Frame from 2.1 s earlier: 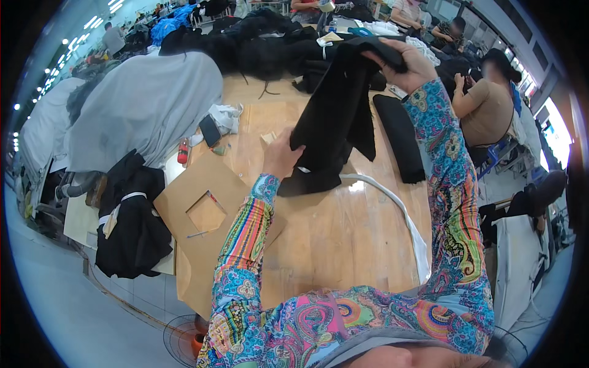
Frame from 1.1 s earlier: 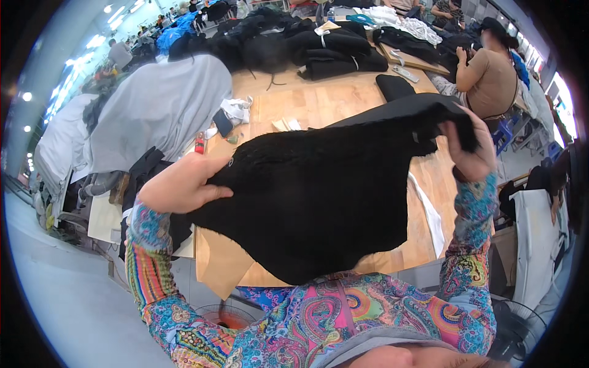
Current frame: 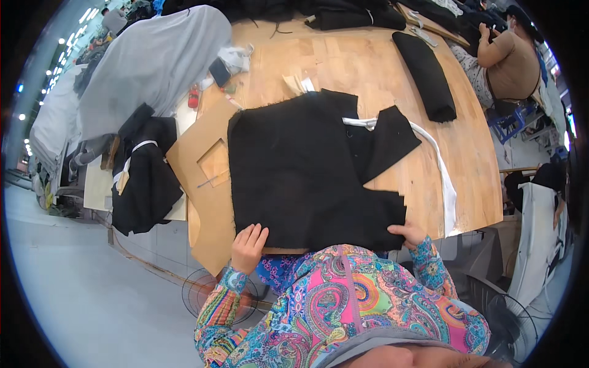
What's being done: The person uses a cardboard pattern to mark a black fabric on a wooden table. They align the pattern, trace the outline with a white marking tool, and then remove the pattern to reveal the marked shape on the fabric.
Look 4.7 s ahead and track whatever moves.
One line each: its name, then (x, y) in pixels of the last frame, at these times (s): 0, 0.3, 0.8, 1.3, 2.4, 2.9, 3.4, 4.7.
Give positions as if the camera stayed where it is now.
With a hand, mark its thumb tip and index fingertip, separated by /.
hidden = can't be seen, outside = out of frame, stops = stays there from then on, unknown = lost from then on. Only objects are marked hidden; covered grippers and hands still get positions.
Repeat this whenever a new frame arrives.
black fabric panel: (299, 179) (294, 177) (317, 113) stops
white cloth strip with tag: (419, 130) (419, 130) (440, 129) (452, 119) (463, 135) (445, 102) (449, 98) (441, 98)
rolled black fabric bundle: (426, 75) (426, 75) (426, 75) (423, 72) (434, 75) (417, 66) (427, 67) (422, 66)
left hand: (259, 242)/(265, 229) (272, 243)/(275, 226) (370, 184)/(373, 171) (381, 145)/(383, 138) (415, 128)/(415, 119) (406, 99)/(399, 94) (409, 101)/(405, 92) (375, 64)/(375, 58)
right hand: (389, 229)/(385, 210) (418, 199)/(419, 189) (441, 166)/(446, 162) (445, 96)/(440, 102) (439, 97)/(441, 99) (417, 123)/(423, 115) (462, 100)/(464, 101) (425, 87)/(420, 87)

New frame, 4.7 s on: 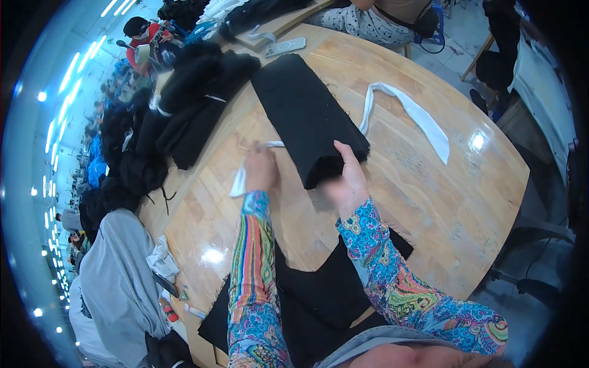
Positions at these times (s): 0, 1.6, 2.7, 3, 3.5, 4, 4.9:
black fabric panel: (299, 331) (299, 331) (284, 356) (282, 362) (298, 351) (309, 355) (309, 355)
black fabric panel: (336, 281) (336, 281) (336, 281) (336, 281) (336, 281) (365, 268) hidden
white cloth strip with tag: (366, 118) (338, 97) stops
rolled black fabric bundle: (308, 118) (296, 140) stops
left hand: (267, 154)/(263, 146) (306, 206)/(282, 181) (296, 366)/(276, 362) (249, 332)/(230, 328) (258, 314)/(243, 310) (255, 315)/(241, 310) (307, 327)/(284, 309)
right hand: (335, 141)/(331, 140) (382, 235)/(369, 210) (377, 303)/(373, 292) (367, 311)/(367, 300) (406, 297)/(409, 286) (325, 246)/(336, 226) unknown

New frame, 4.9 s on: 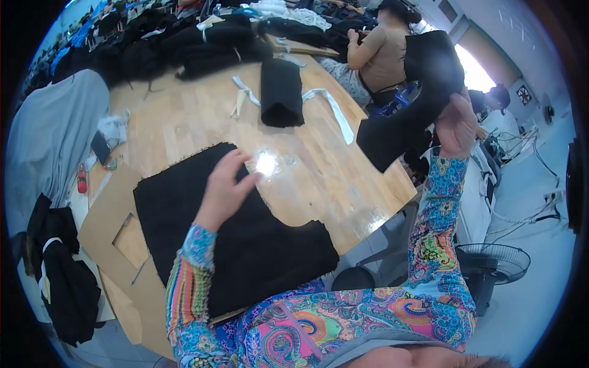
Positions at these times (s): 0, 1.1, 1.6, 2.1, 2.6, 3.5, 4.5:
black fabric panel: (425, 101) (349, 112) (223, 94) (221, 237) (220, 240) (220, 241) (210, 229)
left hand: (254, 177)/(245, 155) (261, 101)/(266, 85) (79, 100)/(87, 82) (172, 312)/(180, 291) (182, 321)/(187, 299) (185, 330)/(190, 310) (171, 196)/(162, 185)
right hand: (455, 98)/(449, 70) (463, 77)/(460, 67) (387, 54)/(379, 50) (338, 234)/(333, 232) (342, 240)/(333, 238) (333, 243)/(329, 234) (222, 269)/(217, 237)

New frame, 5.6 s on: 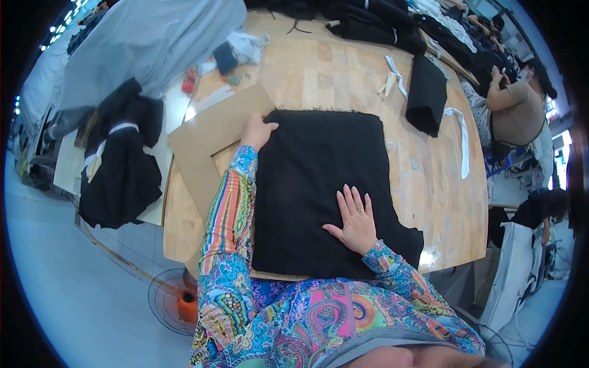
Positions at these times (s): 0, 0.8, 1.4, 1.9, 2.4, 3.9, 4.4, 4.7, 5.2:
black fabric panel: (322, 189) (326, 190) (317, 187) (321, 191) (307, 206) stops
cardboard pattern with pocket cutout: (204, 166) (204, 166) (204, 166) (204, 166) (204, 166) (204, 166) (215, 203) (211, 199) (204, 200)
left hand: (273, 125)/(263, 118) (290, 245)/(283, 228) (384, 271)/(383, 265) (393, 276)/(394, 269) (333, 275)/(333, 252) (192, 286)/(192, 284) (206, 286)/(204, 285) (206, 294)/(203, 294) (184, 299)/(183, 301)
right hand: (324, 227)/(340, 193) (374, 138)/(381, 141) (369, 129)/(374, 131) (378, 131)/(385, 128) (324, 168)/(332, 138) (226, 192)/(234, 173) (211, 172)/(219, 172) (210, 152)/(212, 151) (200, 139)/(195, 139)

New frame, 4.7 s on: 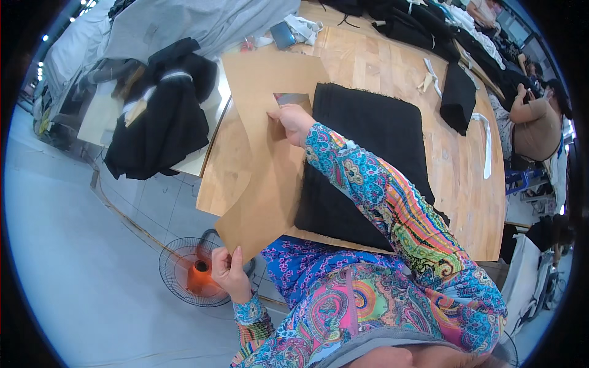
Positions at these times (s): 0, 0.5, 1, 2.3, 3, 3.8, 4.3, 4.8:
cardboard pattern with pocket cutout: (267, 147) (265, 141) (275, 135) (390, 175) (372, 173) (372, 175) (368, 173) (365, 176)
left hand: (238, 248)/(235, 248) (216, 247)/(214, 250) (194, 290)/(202, 274) (335, 214)/(325, 216) (324, 219)/(318, 219) (321, 222)/(317, 223) (320, 229)/(312, 230) (318, 231)/(309, 238)
right hand: (265, 112)/(266, 112) (264, 93)/(257, 93) outside/(264, 3) (443, 145)/(438, 132) (340, 129)/(344, 106) unknown

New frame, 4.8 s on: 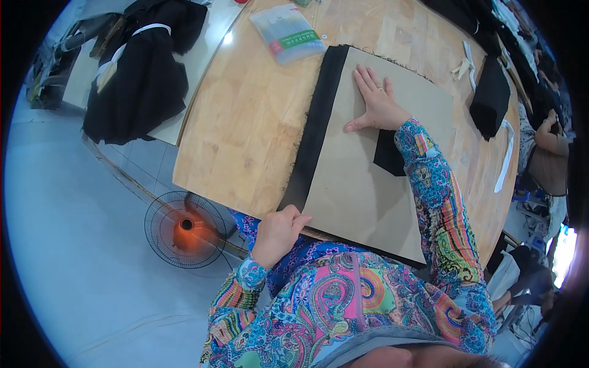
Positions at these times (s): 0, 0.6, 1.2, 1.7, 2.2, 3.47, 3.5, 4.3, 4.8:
thin blue marking pen: hidden hidden hidden hidden (288, 159) (307, 141) (308, 138) (322, 130) (321, 130)
left hand: (308, 217)/(297, 222) (306, 217)/(294, 221) (306, 218)/(294, 223) (305, 216)/(294, 223) (342, 166)/(343, 138) (335, 156)/(343, 111) (337, 156)/(346, 107) (336, 150)/(352, 103) (339, 159)/(352, 104)

